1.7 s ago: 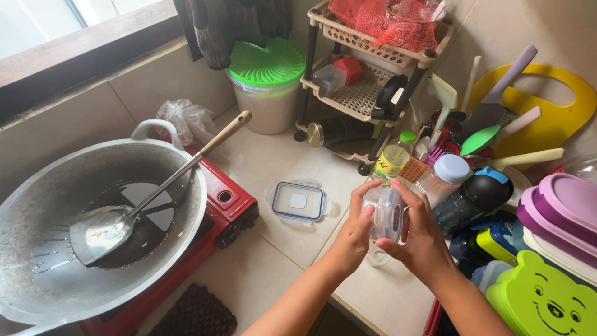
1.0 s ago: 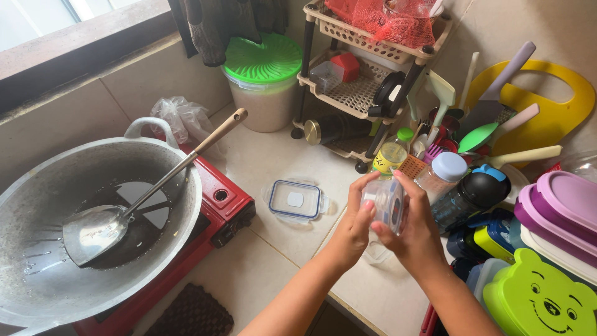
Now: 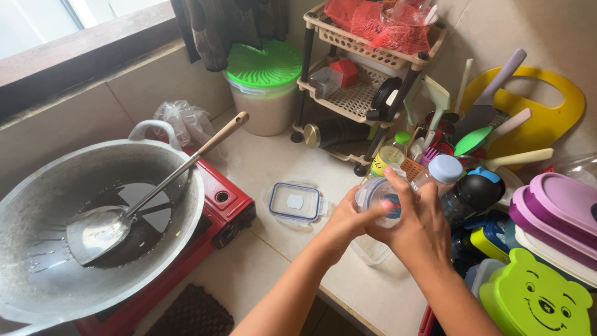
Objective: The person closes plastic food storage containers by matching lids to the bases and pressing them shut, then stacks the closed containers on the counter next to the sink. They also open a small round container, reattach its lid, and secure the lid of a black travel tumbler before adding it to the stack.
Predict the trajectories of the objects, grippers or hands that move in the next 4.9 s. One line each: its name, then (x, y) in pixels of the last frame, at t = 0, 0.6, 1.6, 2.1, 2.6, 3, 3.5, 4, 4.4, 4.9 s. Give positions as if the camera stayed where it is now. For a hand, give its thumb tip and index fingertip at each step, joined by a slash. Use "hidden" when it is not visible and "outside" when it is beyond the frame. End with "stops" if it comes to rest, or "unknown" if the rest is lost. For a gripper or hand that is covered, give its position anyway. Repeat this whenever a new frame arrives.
small round clear container with blue-rimmed lid: (381, 201) (368, 197) (371, 209) (366, 197) (373, 197) (379, 199) (406, 196) (391, 200) (404, 195) (407, 205)
left hand: (381, 200)/(381, 188) (362, 196)/(363, 182) (359, 193)/(377, 202) (373, 209)/(359, 180) (380, 214)/(368, 178) (386, 215)/(373, 180) (417, 200)/(389, 166) (368, 176)/(369, 165) (408, 213)/(394, 175) (412, 206)/(390, 182)
right hand: (366, 224)/(391, 171) (386, 202)/(383, 194) (403, 191)/(413, 220) (381, 207)/(378, 176) (388, 183)/(378, 185) (388, 181)/(390, 191) (426, 153)/(406, 160) (425, 193)/(402, 186) (425, 194)/(416, 170) (419, 192)/(411, 164)

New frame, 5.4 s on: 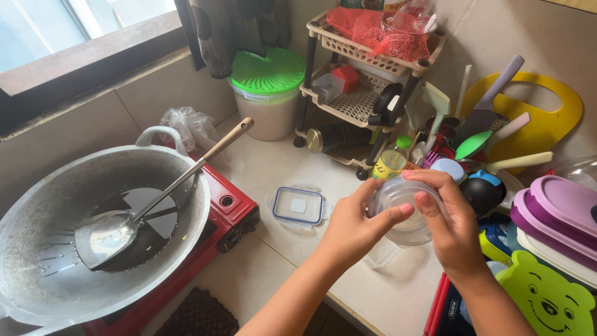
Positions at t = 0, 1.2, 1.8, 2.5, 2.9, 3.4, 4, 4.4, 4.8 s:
small round clear container with blue-rimmed lid: (407, 211) (559, 270) (554, 295) hidden hidden hidden (562, 300) stops
rectangular clear lid with blue rim: (298, 205) (298, 205) (298, 205) (298, 205) (296, 205) (332, 191) (399, 238) (376, 250) (370, 223)
left hand: (410, 210)/(391, 187) (559, 256)/(528, 227) (549, 273)/(527, 256) (312, 198)/(311, 194) (287, 227)/(290, 218) (327, 182)/(297, 169) (354, 225)/(352, 215) (333, 221)/(336, 213) (333, 245)/(333, 240)
right hand: (419, 196)/(409, 177) (558, 308)/outside (556, 314)/outside (317, 209)/(314, 186) (308, 232)/(297, 212) (348, 191)/(350, 190) (417, 240)/(421, 230) (391, 240)/(392, 225) (382, 211)/(386, 201)

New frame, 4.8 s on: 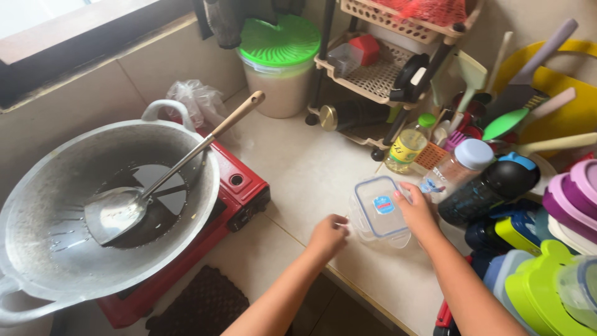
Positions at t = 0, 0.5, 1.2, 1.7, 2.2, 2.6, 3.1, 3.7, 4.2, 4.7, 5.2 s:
rectangular clear lid with blue rim: (382, 206) (372, 233) (366, 205) (365, 214) (367, 213) (382, 199) (398, 190) (403, 188) (436, 170) (441, 166) (442, 171)
rectangular clear container base: (371, 219) (371, 219) (357, 209) (363, 215) (363, 217) (368, 203) (399, 215) (433, 204) (469, 183) (513, 163) (539, 166)
left hand: (344, 228)/(344, 222) (333, 207)/(330, 192) (352, 217)/(335, 209) (344, 211)/(333, 198) (346, 212)/(337, 207) (372, 213)/(354, 190) (371, 174)/(378, 153) (374, 172)/(382, 152) (431, 164)/(409, 130) (461, 163)/(430, 119) (452, 169)/(429, 126)
right hand: (397, 194)/(400, 183) (386, 217)/(394, 207) (375, 190)/(379, 182) (380, 210)/(388, 205) (383, 209)/(387, 209) (393, 200)/(392, 195) (389, 205)/(426, 148) (392, 194)/(424, 153) (455, 177)/(440, 143) (483, 162)/(457, 134) (462, 160)/(469, 128)

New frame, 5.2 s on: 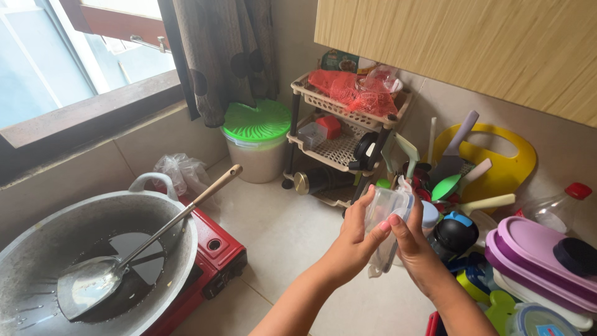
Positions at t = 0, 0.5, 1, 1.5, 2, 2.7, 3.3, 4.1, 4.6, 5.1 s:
rectangular clear lid with blue rim: (397, 227) (389, 233) (330, 236) (327, 245) (332, 232) (334, 225) (341, 228) (361, 225) (382, 225) (374, 227)
rectangular clear container base: (383, 223) (371, 234) (335, 239) (344, 245) (353, 233) (350, 226) (358, 229) (357, 211) (368, 219) (358, 221)
left hand: (390, 225)/(373, 190) (360, 229)/(361, 206) (296, 211)/(326, 206) (303, 205)/(341, 214) (320, 201)/(350, 203) (334, 224)/(328, 193) (338, 226)/(340, 194) (353, 228)/(336, 195) (355, 228)/(346, 220) (346, 222)/(333, 222)
right hand: (399, 218)/(410, 190) (362, 244)/(410, 194) (364, 235)/(360, 226) (348, 227)/(352, 221) (358, 219)/(347, 228) (369, 207)/(364, 201) (370, 216)/(360, 216) (365, 216)/(371, 191) (407, 206)/(365, 202) (396, 207)/(364, 200)

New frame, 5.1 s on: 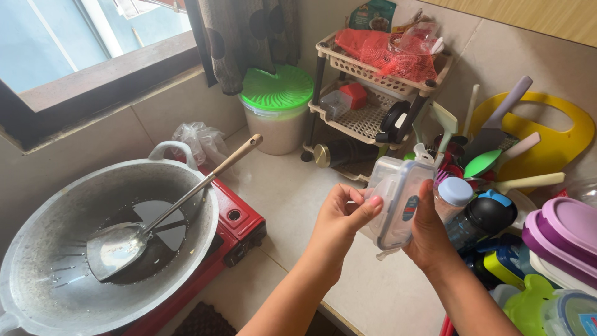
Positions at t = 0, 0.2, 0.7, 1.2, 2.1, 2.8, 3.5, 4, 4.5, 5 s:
rectangular clear lid with blue rim: (408, 205) (409, 204) (405, 205) (394, 220) (387, 213) (381, 204) (392, 194) (385, 208) (389, 216) (380, 206)
rectangular clear container base: (390, 199) (391, 197) (387, 198) (391, 205) (387, 198) (382, 198) (390, 204) (383, 217) (388, 224) (378, 215)
left hand: (379, 200)/(363, 199) (378, 198)/(372, 200) (374, 192)/(362, 189) (396, 235)/(380, 196) (386, 226)/(372, 188) (382, 212)/(364, 186) (382, 210)/(363, 165) (387, 223)/(368, 190) (392, 227)/(373, 192) (381, 235)/(364, 185)
right hand: (434, 185)/(394, 177) (434, 183)/(396, 174) (428, 184)/(392, 183) (428, 191)/(406, 184) (412, 170)/(390, 179) (415, 157)/(392, 164) (393, 215)/(410, 172) (391, 214)/(391, 175) (408, 197)/(398, 178) (412, 174)/(388, 196)

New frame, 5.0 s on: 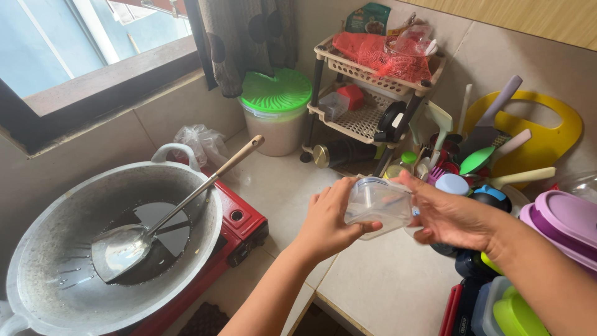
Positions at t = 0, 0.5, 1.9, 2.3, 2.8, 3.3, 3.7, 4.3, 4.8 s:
small round clear container with blue-rimmed lid: (575, 308) (575, 308) (575, 308) (575, 308) (575, 308) (575, 308) (575, 308) outside outside
rectangular clear lid with blue rim: (379, 202) (379, 206) (391, 226) (390, 220) (397, 212) (458, 219) (504, 244) (582, 314) (547, 298)
rectangular clear container base: (378, 210) (378, 215) (389, 230) (388, 225) (391, 223) (453, 226) (500, 254) (573, 325) (542, 312)
left hand: (381, 230)/(363, 182) (382, 231)/(364, 188) (404, 206)/(395, 176) (398, 196)/(389, 175) (370, 195)/(366, 171) (435, 201)/(419, 193) (482, 209)/(466, 216) (551, 274)/(512, 273) (548, 269)/(515, 268)
right hand: (409, 170)/(386, 192) (402, 188)/(395, 193) (411, 200)/(400, 180) (409, 189)/(397, 178) (400, 227)/(406, 187) (421, 269)/(439, 239) (547, 327)/(591, 289) outside (572, 327)/outside

